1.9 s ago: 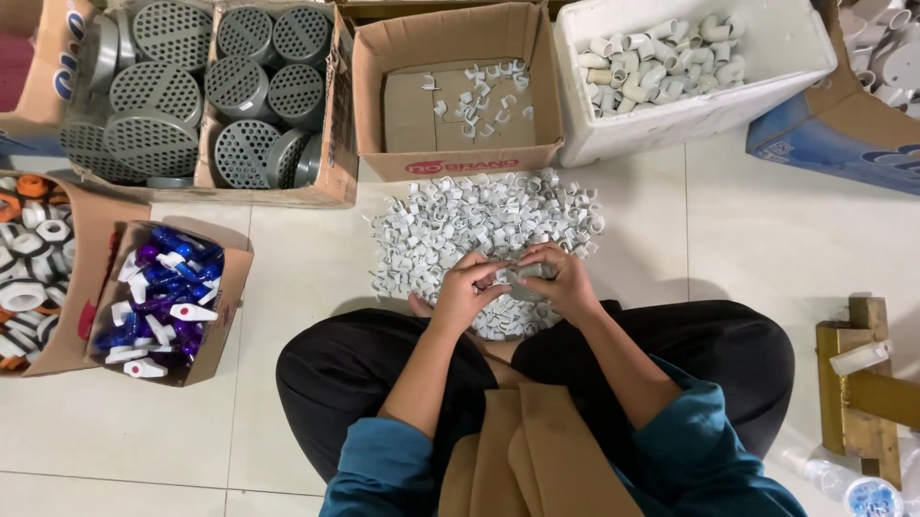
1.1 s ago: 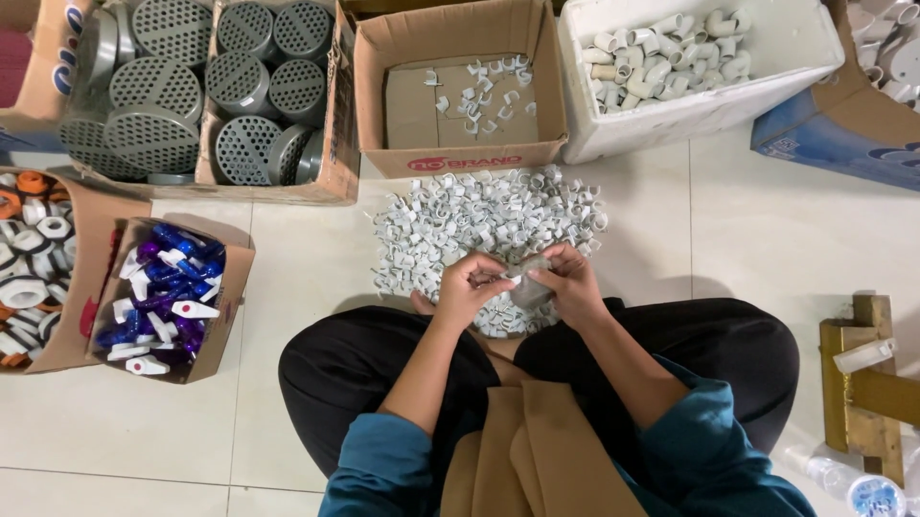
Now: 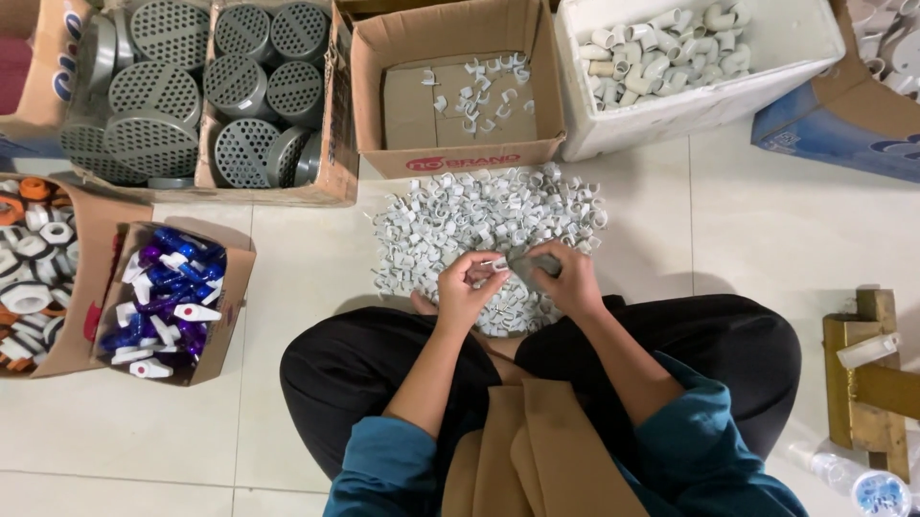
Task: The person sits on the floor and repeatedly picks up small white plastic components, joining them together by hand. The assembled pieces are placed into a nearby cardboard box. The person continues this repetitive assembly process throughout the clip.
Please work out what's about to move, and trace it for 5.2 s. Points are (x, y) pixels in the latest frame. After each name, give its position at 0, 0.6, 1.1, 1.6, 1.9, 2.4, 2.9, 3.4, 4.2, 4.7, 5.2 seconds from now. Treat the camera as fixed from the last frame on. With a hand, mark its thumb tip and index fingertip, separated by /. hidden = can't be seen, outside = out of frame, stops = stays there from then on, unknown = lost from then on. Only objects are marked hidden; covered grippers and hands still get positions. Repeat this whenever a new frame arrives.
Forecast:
gray cloth: (535, 267) (515, 286) (525, 270) (521, 284) (523, 282) (516, 274) (548, 263) (522, 276) (537, 252) (538, 216) (551, 318)
small white plastic clip: (499, 264) (492, 274) (506, 286) (495, 265) (489, 272) (498, 274) (502, 276) hidden hidden hidden hidden
left hand: (509, 274)/(498, 256) (499, 277)/(499, 264) (514, 286)/(516, 277) (493, 273)/(499, 265) (482, 265)/(486, 265) (494, 264)/(495, 267) (503, 271)/(505, 268) (516, 286)/(516, 284) (492, 279)/(475, 254) (489, 292)/(475, 280) (485, 296)/(481, 292)
right hand: (532, 273)/(526, 257) (511, 281)/(501, 277) (522, 272)/(515, 259) (507, 277)/(504, 280) (514, 270)/(510, 279) (515, 269)/(512, 281) (542, 256)/(540, 256) (518, 278)/(507, 264) (526, 218)/(528, 221) (533, 182)/(531, 198) (531, 291)/(550, 279)

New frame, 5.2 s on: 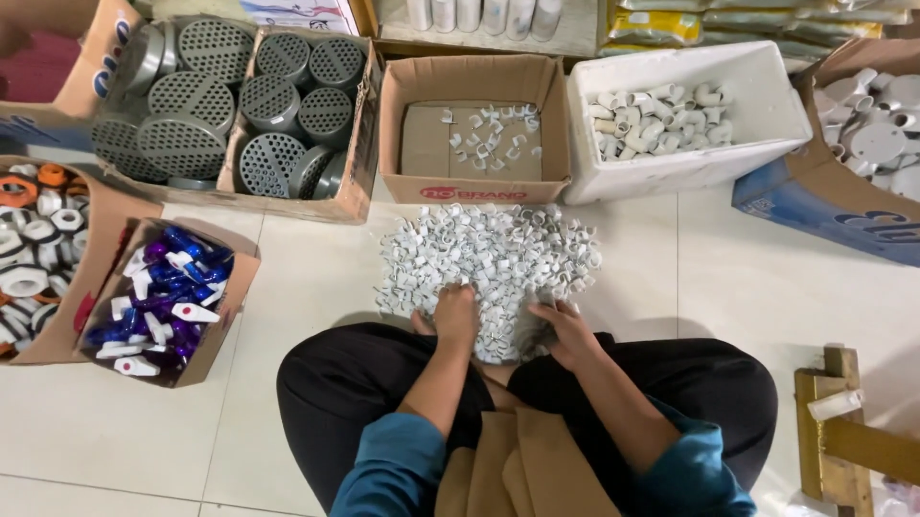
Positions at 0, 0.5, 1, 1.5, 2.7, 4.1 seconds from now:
gray cloth: (538, 327) (507, 327) (519, 319) (531, 299) (532, 305) (536, 327)
small white plastic clip: hidden (498, 306) (505, 294) (502, 297) (510, 297) (518, 312)
left hand: (476, 308)/(472, 304) (488, 301)/(504, 296) (509, 299)/(508, 283) (516, 306)/(504, 287) (514, 304)/(510, 283) (519, 319)/(517, 306)
right hand: (522, 299)/(539, 294) (497, 309)/(501, 296) (500, 303)/(506, 294) (523, 303)/(522, 289) (524, 299)/(535, 280) (525, 307)/(523, 299)

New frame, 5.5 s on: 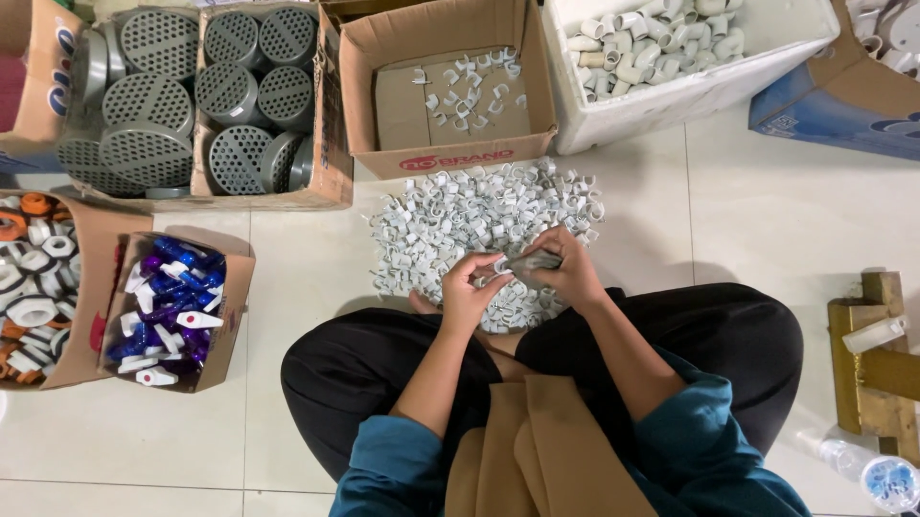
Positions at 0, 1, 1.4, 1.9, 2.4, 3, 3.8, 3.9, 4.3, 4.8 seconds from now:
gray cloth: (535, 264) (527, 270) (521, 272) (531, 270) (533, 262) (528, 270) (526, 271) (530, 271) (539, 253) (529, 286)
left hand: (512, 276)/(500, 254) (492, 259)/(497, 256) (489, 260)/(488, 267) (483, 258)/(496, 260) (492, 262)/(499, 261) (499, 265)/(497, 261) (495, 258)/(512, 248) (487, 256)/(503, 244) (496, 261)/(517, 267) (494, 253)/(498, 289)
right hand: (524, 275)/(531, 246) (520, 265)/(526, 242) (515, 273)/(515, 265) (525, 268)/(521, 261) (529, 259)/(537, 243) (528, 264)/(533, 251) (525, 272)/(524, 257) (526, 267)/(530, 256) (541, 251)/(529, 234) (496, 285)/(497, 264)

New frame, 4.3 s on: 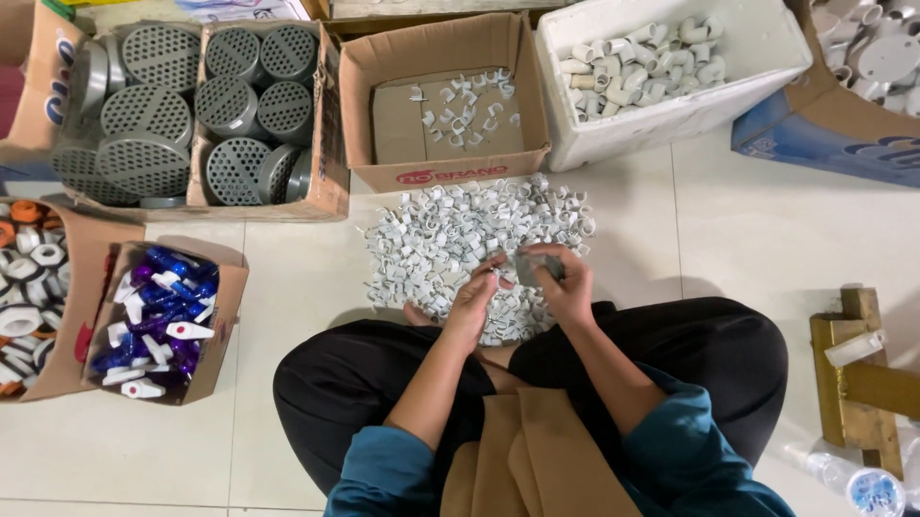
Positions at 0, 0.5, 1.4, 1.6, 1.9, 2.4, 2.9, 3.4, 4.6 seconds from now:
gray cloth: (536, 267) (526, 300) (534, 247) (551, 316) (521, 312) (520, 311) (530, 293) (526, 296) (524, 305)
small white plastic clip: hidden hidden hidden (467, 276) (487, 282) (496, 291) stops
left hand: (494, 275)/(514, 280) (492, 266)/(496, 302) (474, 280)/(466, 271) (469, 275)/(470, 271) (489, 289)/(488, 275) (499, 298)/(505, 282) (510, 299)/(498, 290) (512, 301)/(497, 282) (516, 304)/(508, 283)
right hand: (538, 266)/(526, 248) (494, 298)/(494, 277) (519, 210)/(516, 215) (535, 282)/(537, 289) (504, 312)/(521, 290) (507, 307)/(510, 288) (517, 297)/(523, 274) (524, 300)/(512, 284) (512, 297)/(512, 286)

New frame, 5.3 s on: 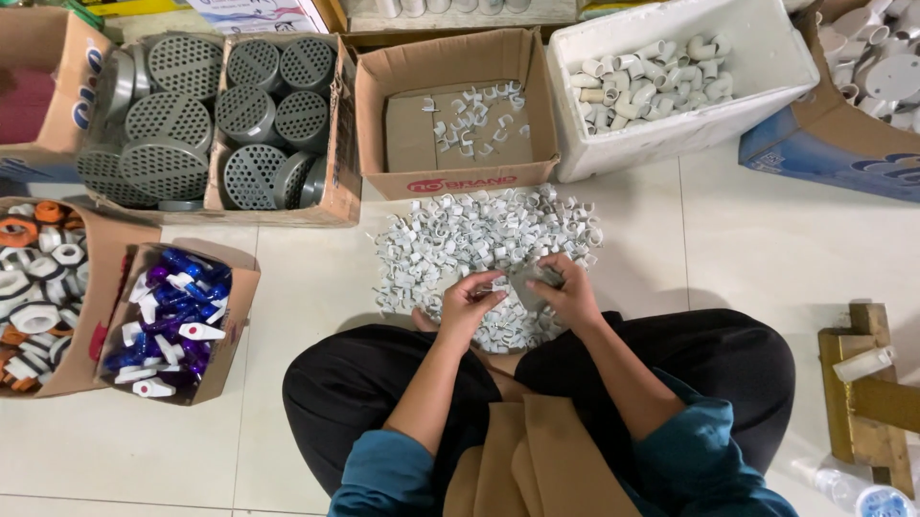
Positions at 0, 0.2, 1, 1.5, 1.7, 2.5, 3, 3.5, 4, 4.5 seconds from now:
gray cloth: (533, 284) (525, 294) (522, 291) (525, 291) (526, 308) (513, 296) (508, 290) (533, 290) (521, 310) (520, 198)
small white plastic clip: (500, 284) (500, 289) (503, 294) (512, 299) (507, 290) (494, 289) (506, 295) (518, 301) (513, 296) (499, 145)
left hand: (511, 293)/(502, 270) (511, 297)/(504, 276) (505, 301)/(482, 252) (513, 308)/(495, 260) (510, 302)/(495, 259) (493, 290)/(502, 271) (501, 301)/(491, 259) (506, 305)/(485, 249) (496, 317)/(501, 254) (505, 303)/(484, 275)
right hand: (529, 287)/(538, 269) (516, 302)/(517, 281) (526, 283)/(510, 284) (528, 290)/(507, 280) (521, 299)/(510, 287) (513, 299)/(499, 284) (515, 294)/(501, 289) (539, 285)/(520, 275) (503, 298)/(500, 291) (521, 150)/(514, 152)

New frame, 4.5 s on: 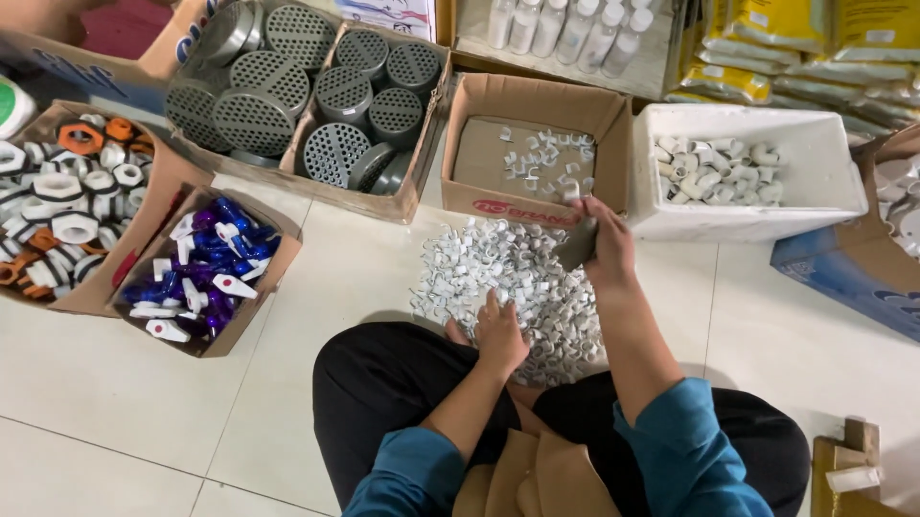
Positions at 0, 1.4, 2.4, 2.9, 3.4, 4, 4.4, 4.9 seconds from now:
gray cloth: (576, 244) (547, 340) (558, 329) (554, 337) (548, 344) (552, 348) (546, 352) (545, 341)
small white plastic clip: hidden (528, 312) (542, 330) (539, 331) stops
left hand: (528, 339)/(512, 306) (527, 321)/(528, 311) (545, 338)/(539, 327) (545, 339)/(536, 328) (539, 334)/(531, 322) (538, 333)/(537, 323) (538, 332)/(536, 322) (539, 337)/(529, 327)
right hand: (591, 201)/(582, 201) (530, 340)/(551, 307) (547, 327)/(555, 309) (543, 333)/(548, 315) (543, 332)/(548, 327) (543, 329)/(557, 326) (543, 330)/(541, 321) (535, 333)/(540, 316)

